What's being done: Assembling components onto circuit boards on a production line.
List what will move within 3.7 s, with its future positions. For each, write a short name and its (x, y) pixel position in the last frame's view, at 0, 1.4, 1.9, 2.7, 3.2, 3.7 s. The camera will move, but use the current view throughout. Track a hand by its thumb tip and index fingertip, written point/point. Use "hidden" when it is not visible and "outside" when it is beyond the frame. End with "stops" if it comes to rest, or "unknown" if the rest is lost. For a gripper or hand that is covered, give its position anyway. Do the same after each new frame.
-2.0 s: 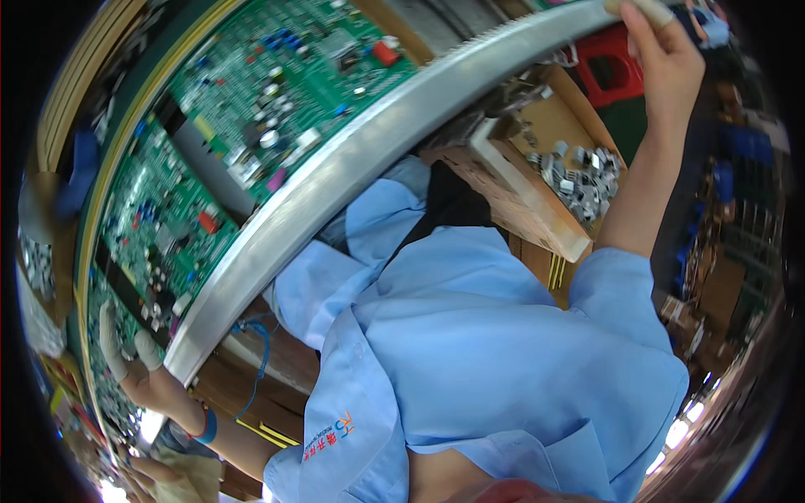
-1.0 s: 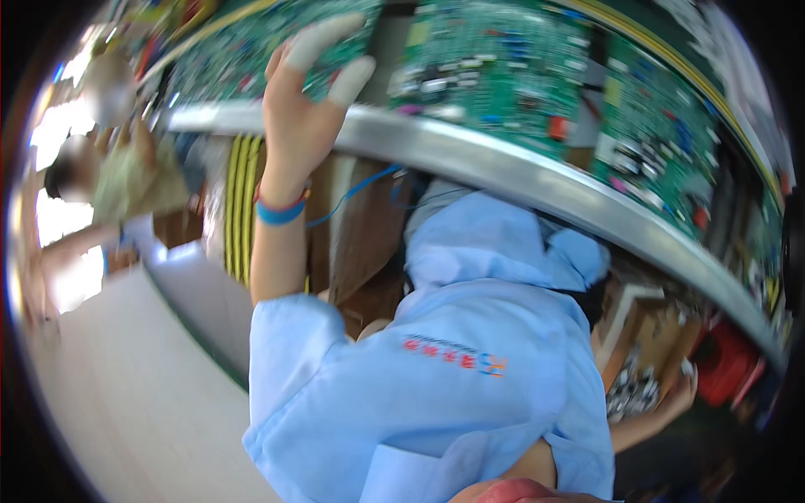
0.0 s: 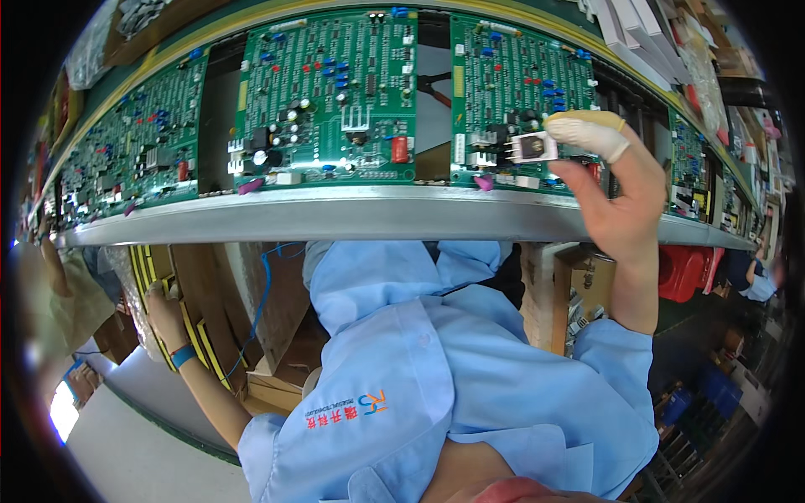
transistor on silver heat sink: (533, 147) hidden (587, 172) hidden hidden hidden
yellow and black transformer: (170, 289) (224, 207) (556, 131) (581, 151) (578, 150) (575, 164)
left hand: (170, 291)/(159, 285) (181, 205)/(202, 143) (561, 181)/(546, 57) (557, 167)/(625, 118) (562, 166)/(618, 119) (580, 179)/(584, 110)
right hand: (565, 161)/(566, 128) (553, 183)/(555, 168) (663, 222)/(679, 204) (571, 292)/(579, 293) (579, 286)/(582, 284) (609, 289)/(617, 283)

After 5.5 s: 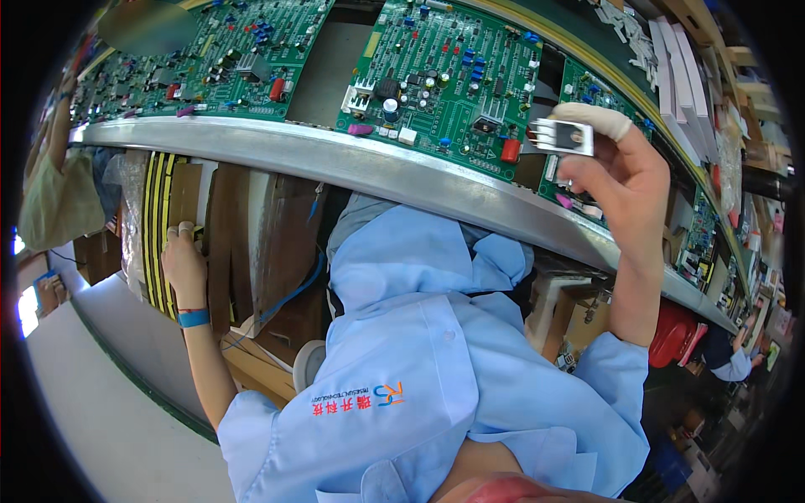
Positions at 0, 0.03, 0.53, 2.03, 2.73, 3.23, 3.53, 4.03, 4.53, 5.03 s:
transistor on silver heat sink: (562, 136) (552, 136) (464, 132) hidden hidden hidden hidden hidden (466, 147) (466, 147)
yellow and black transformer: hidden hidden hidden (424, 114) (450, 119) (448, 117) (450, 117) (478, 133) (504, 150) (504, 150)
green circuit board: (443, 86) (443, 86) (443, 86) (443, 86) (443, 86) (443, 86) (443, 86) (443, 86) (466, 100) (547, 83)
left hand: (192, 242)/(186, 226) (192, 241)/(189, 225) (193, 240)/(192, 232) (424, 144)/(449, 21) (464, 139)/(522, 56) (443, 116)/(513, 61) (444, 126)/(499, 70) (447, 131)/(501, 78) (193, 59)/(191, 31) (225, 39)/(218, 20)
right hand: (565, 168)/(566, 109) (553, 163)/(554, 104) (457, 140)/(444, 102) (584, 89)/(601, 46) (608, 98)/(626, 62) (605, 95)/(623, 60) (606, 96)/(623, 61) (563, 75)/(554, 39) (382, 58)/(389, 56) (430, 77)/(427, 73)

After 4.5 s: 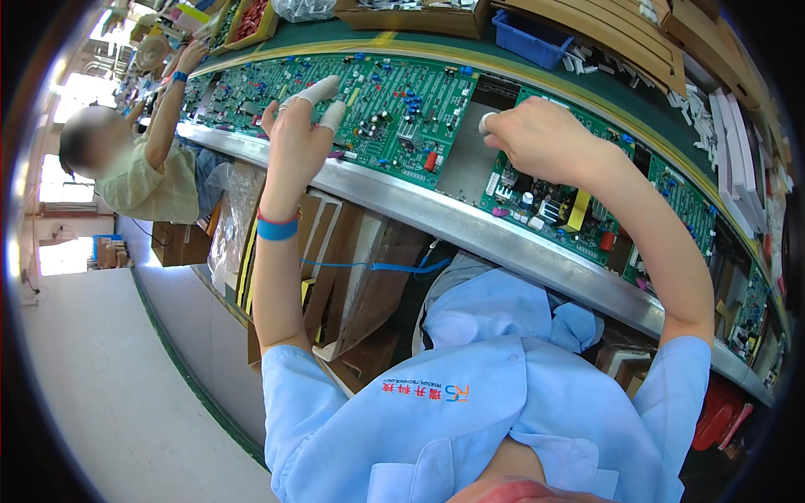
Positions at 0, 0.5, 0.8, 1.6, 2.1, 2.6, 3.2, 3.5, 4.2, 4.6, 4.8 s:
green circuit board: (563, 186) (616, 170) (647, 190) (714, 271) (741, 285) stops
green circuit board: (402, 119) (386, 116) (430, 121) (590, 190) stops
long white connector: hidden hidden hidden hidden hidden hidden hidden hidden (659, 119) (583, 117) (585, 118)
short white connector: hidden hidden hidden hidden hidden hidden hidden hidden hidden (539, 90) (524, 126)
left hand: (337, 107)/(334, 80) (357, 92)/(349, 71) (385, 95)/(379, 73) (544, 89)/(546, 70) outside outside (569, 68)/(573, 67) (579, 76)/(580, 70) (587, 77)/(596, 71) (527, 101)/(529, 89) (513, 139)/(506, 133)
right hand: (500, 143)/(505, 140) (536, 163)/(533, 157) (584, 176)/(583, 172) (683, 225)/(679, 221) (716, 250)/(713, 250) (707, 178)/(704, 162) (683, 133)/(687, 134) (678, 127)/(680, 120) (664, 122)/(666, 119) (597, 120)/(601, 121) (598, 119)/(602, 122)

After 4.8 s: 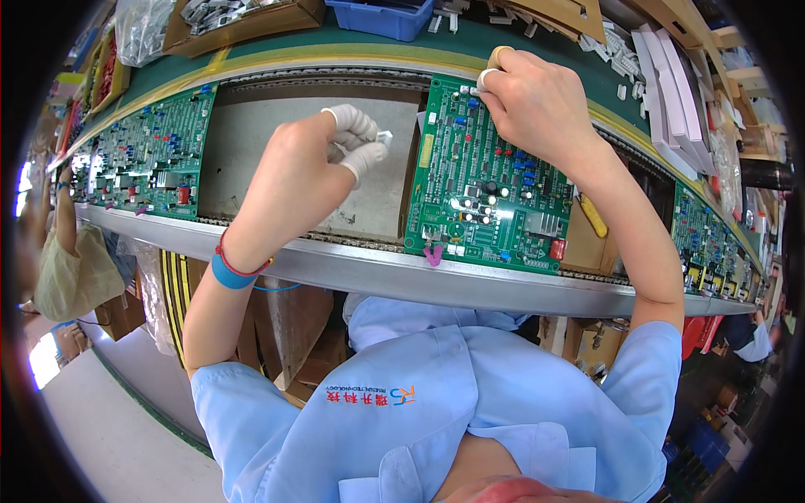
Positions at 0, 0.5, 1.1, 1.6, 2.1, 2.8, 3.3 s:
short white connector: (384, 138) (401, 220) (427, 215) stops
small silver heat sink: hidden hidden hidden hidden hidden (459, 93) (423, 154)
small black block component: hidden hidden hidden hidden hidden (736, 143) (475, 201)
left hand: (379, 151)/(371, 143) (398, 217)/(382, 216) (401, 175)/(365, 181) outside outside (431, 90)/(455, 69) (404, 166)/(427, 137)
right hand: (493, 90)/(498, 92) (556, 63)/(553, 42) (706, 111)/(710, 102) (703, 115)/(703, 101) (712, 126)/(714, 121) (730, 147)/(742, 141) (489, 218)/(474, 188)

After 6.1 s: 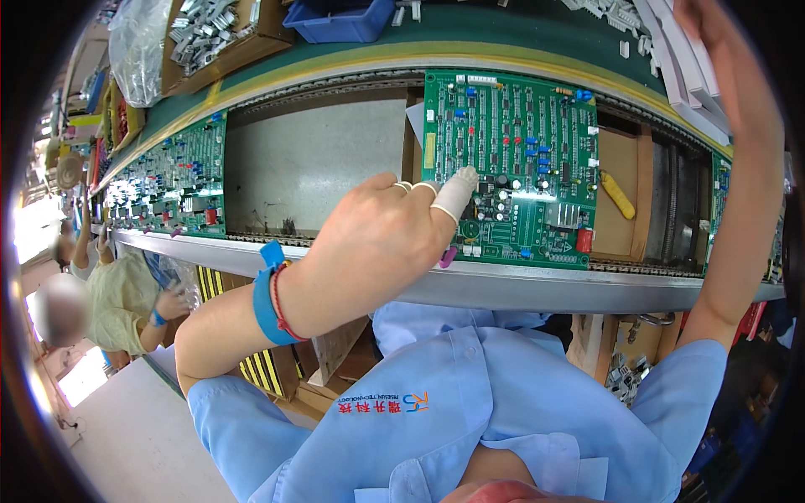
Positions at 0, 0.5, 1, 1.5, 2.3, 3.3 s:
blue and black capacitor: hidden (632, 129) (550, 163) (488, 212) (470, 238) (474, 233)
white rectangular block component: hidden hidden hidden hidden (393, 171) (421, 206)
left hand: (423, 231)/(468, 170) outside outside unknown

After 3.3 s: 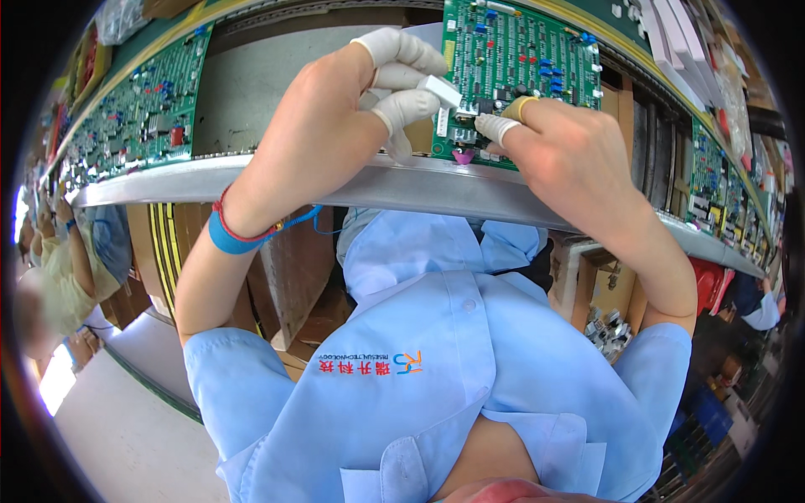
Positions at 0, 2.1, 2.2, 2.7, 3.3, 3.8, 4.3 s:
blue and black capacitor: (485, 136) hidden (506, 126) stops
white rectangular block component: (440, 92) hidden (521, 154) stops
transistor on silver heat sink: hidden hidden hidden hidden hidden (639, 302) (594, 157)
yellow and black transformer: hidden hidden hidden hidden hidden (163, 234) (245, 248)
left hand: (431, 97)/(435, 76) (187, 277)/(178, 273) (181, 272)/(175, 264) (174, 263)/(172, 260) (174, 274)/(167, 266) (146, 240)/(152, 216) (209, 234)/(221, 202)
right hand: (512, 147)/(520, 140) (712, 293)/(711, 287) (688, 293)/(684, 287) (612, 305)/(622, 303) (613, 300)/(616, 305) (638, 296)/(640, 297) (607, 172)/(627, 142)

